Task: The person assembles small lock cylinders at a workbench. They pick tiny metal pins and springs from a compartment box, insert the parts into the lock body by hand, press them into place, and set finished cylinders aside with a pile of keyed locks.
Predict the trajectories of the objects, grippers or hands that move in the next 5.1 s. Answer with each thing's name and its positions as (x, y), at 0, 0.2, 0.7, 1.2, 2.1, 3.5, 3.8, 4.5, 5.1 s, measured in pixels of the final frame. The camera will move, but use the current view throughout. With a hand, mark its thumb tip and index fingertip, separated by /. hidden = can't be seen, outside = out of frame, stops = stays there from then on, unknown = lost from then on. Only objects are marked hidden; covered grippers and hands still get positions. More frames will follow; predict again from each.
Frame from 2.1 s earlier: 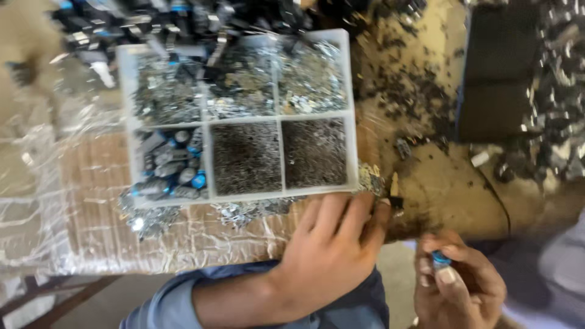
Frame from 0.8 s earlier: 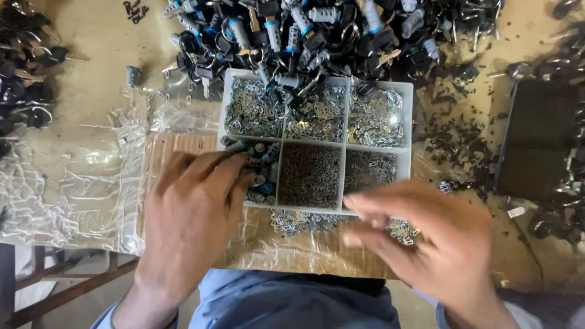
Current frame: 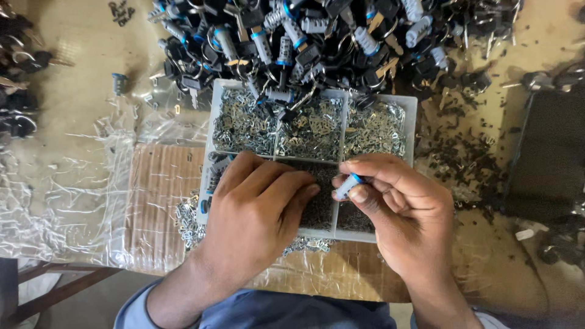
grey lock cylinder with blue cap: (347, 186) (346, 189) (343, 195) (346, 193) (346, 191) (352, 190) (351, 191) (340, 203) (348, 208)
left hand: (306, 191)/(305, 183) (316, 203)/(311, 190) (305, 190)/(311, 179) (310, 189)/(307, 176) (321, 208)/(317, 199) (316, 201)/(317, 180) (324, 207)/(321, 198) (325, 218)/(324, 201) (327, 217)/(318, 204)
right hand: (354, 190)/(355, 166) (354, 192)/(356, 170) (338, 210)/(347, 176) (346, 204)/(357, 178) (345, 204)/(358, 174) (347, 203)/(365, 178) (346, 202)/(363, 174) (348, 213)/(353, 195) (349, 213)/(360, 199)

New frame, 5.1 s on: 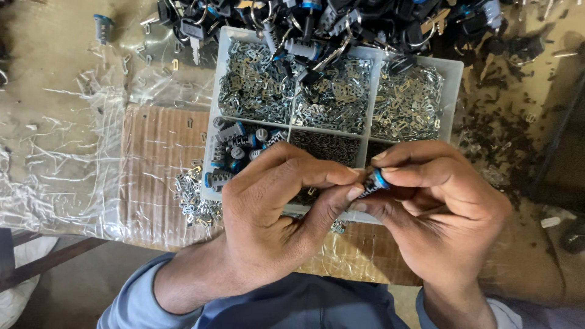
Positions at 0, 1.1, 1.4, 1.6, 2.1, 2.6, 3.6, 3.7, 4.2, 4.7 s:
grey lock cylinder with blue cap: (373, 183) (369, 176) (379, 163) (379, 162) (368, 176) (359, 186) (360, 184) (371, 174) (382, 163) (367, 178)
left hand: (352, 191)/(344, 178) (353, 187)/(351, 172) (337, 164)/(336, 149) (344, 169)/(335, 163) (335, 176)/(343, 163) (352, 195)/(346, 177) (355, 204)/(341, 193) (351, 170)/(336, 161) (346, 174)/(331, 172) (344, 189)/(340, 172)
right hand: (374, 187)/(388, 173) (371, 186)/(384, 166) (373, 179)/(388, 147) (375, 178)/(392, 145) (372, 185)/(385, 163) (365, 182)/(372, 166) (368, 192)/(376, 179) (372, 186)/(385, 163) (374, 178)/(397, 149) (369, 190)/(381, 167)

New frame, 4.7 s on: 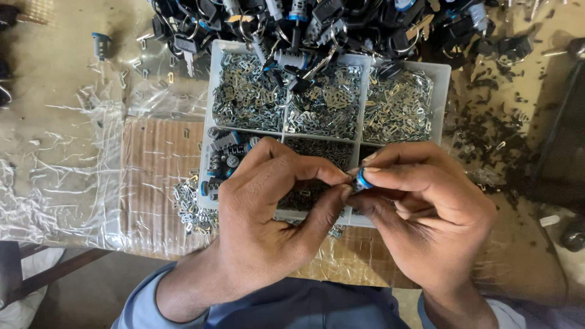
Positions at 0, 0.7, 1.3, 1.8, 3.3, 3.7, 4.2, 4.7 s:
grey lock cylinder with blue cap: (360, 181) (374, 168) (354, 187) (352, 187) (391, 305) (402, 295) (471, 280) (465, 290)
pair of black-headed keys on a ring: hidden hidden hidden hidden hidden (287, 317) (458, 254) (439, 256)
left hand: (337, 192)/(331, 176) (324, 170)/(328, 157) (334, 194)/(327, 169) (336, 196)/(322, 167) outside (280, 305)/(299, 291) (424, 287)/(442, 261) (312, 283)/(327, 278)
right hand: (363, 192)/(373, 170) (370, 186)/(389, 156) (361, 192)/(372, 176) (361, 196)/(365, 178) (382, 324)/(404, 305) (393, 309)/(416, 294) (456, 301)/(494, 291) (451, 310)/(491, 293)

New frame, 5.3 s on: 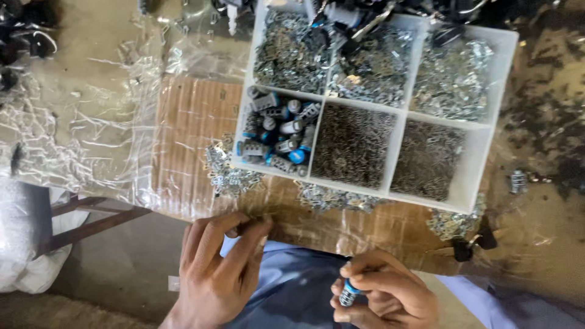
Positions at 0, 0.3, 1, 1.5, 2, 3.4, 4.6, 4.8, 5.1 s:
grey lock cylinder with blue cap: (349, 292) (334, 302) (332, 283) (340, 281) (322, 278) (329, 302) (408, 317) (387, 304) (382, 296)
left hand: (261, 237)/(268, 215) (280, 231)/(262, 183) (260, 237)/(262, 220) (328, 281)/(325, 274) (297, 280)/(300, 268) (286, 271)/(280, 269) (367, 271)/(376, 251) (343, 283)/(355, 266) (383, 307)/(386, 301)
right hand: (344, 311)/(355, 282) (327, 320)/(329, 288) (325, 302)/(334, 274) (338, 294)/(348, 265) (320, 294)/(328, 259) (329, 317)/(338, 288) (389, 325)/(416, 303) (377, 314)/(396, 290) (378, 310)/(391, 281)

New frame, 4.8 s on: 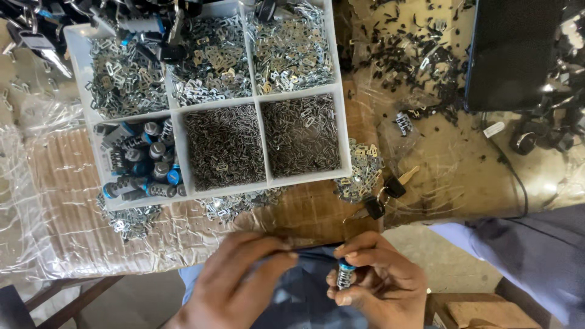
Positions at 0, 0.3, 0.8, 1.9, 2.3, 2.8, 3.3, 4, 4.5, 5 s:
grey lock cylinder with blue cap: (345, 275) (334, 270) (322, 280) (322, 271) (313, 313) (364, 278) (318, 269) (327, 282) (298, 273) (277, 285)
left hand: (287, 274)/(288, 254) (321, 284)/(318, 278) (312, 281)/(306, 271) (304, 284)/(308, 276) (327, 323)/(329, 282) (300, 267)/(308, 241) (303, 281)/(299, 276) (268, 253)/(280, 228) (284, 290)/(272, 290) (252, 287)/(247, 259)
right hand: (339, 288)/(348, 259) (333, 285)/(339, 253) (320, 296)/(326, 261) (322, 292)/(324, 255) (325, 327)/(318, 305) (359, 293)/(368, 259) (315, 285)/(321, 249) (319, 291)/(329, 262) (301, 286)/(302, 256) (279, 297)/(276, 264)

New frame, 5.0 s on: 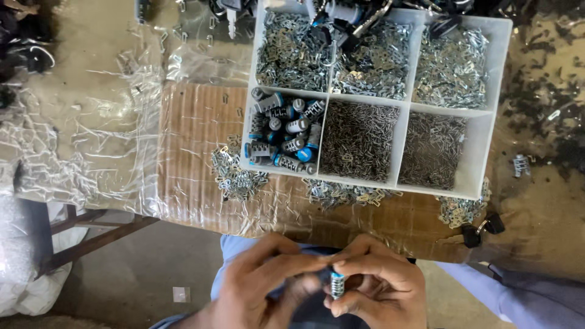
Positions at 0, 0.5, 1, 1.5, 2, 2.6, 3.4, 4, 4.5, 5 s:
grey lock cylinder with blue cap: (337, 284) (365, 281) (374, 279) (368, 272) (363, 266) (510, 280) (344, 259) hidden hidden hidden
pair of black-headed keys on a ring: (482, 230) (482, 230) (482, 230) (482, 230) (482, 230) (490, 226) (299, 255) hidden hidden hidden
left hand: (325, 280)/(324, 252) (284, 249)/(268, 212) (283, 252)/(274, 230) (258, 226)/(261, 216) (357, 279)/(362, 272) (457, 254)/(469, 226) (333, 264)/(317, 256) (286, 140)/(286, 126) (382, 164)/(375, 141) (355, 147)/(352, 136)
right hand: (335, 297)/(342, 265) (360, 295)/(374, 263) (359, 293)/(379, 261) (360, 288)/(376, 256) (360, 286)/(374, 257) (509, 285)/(515, 263) (369, 282)/(365, 270) (425, 176)/(442, 144) (423, 130)/(417, 103) (412, 135)/(415, 106)

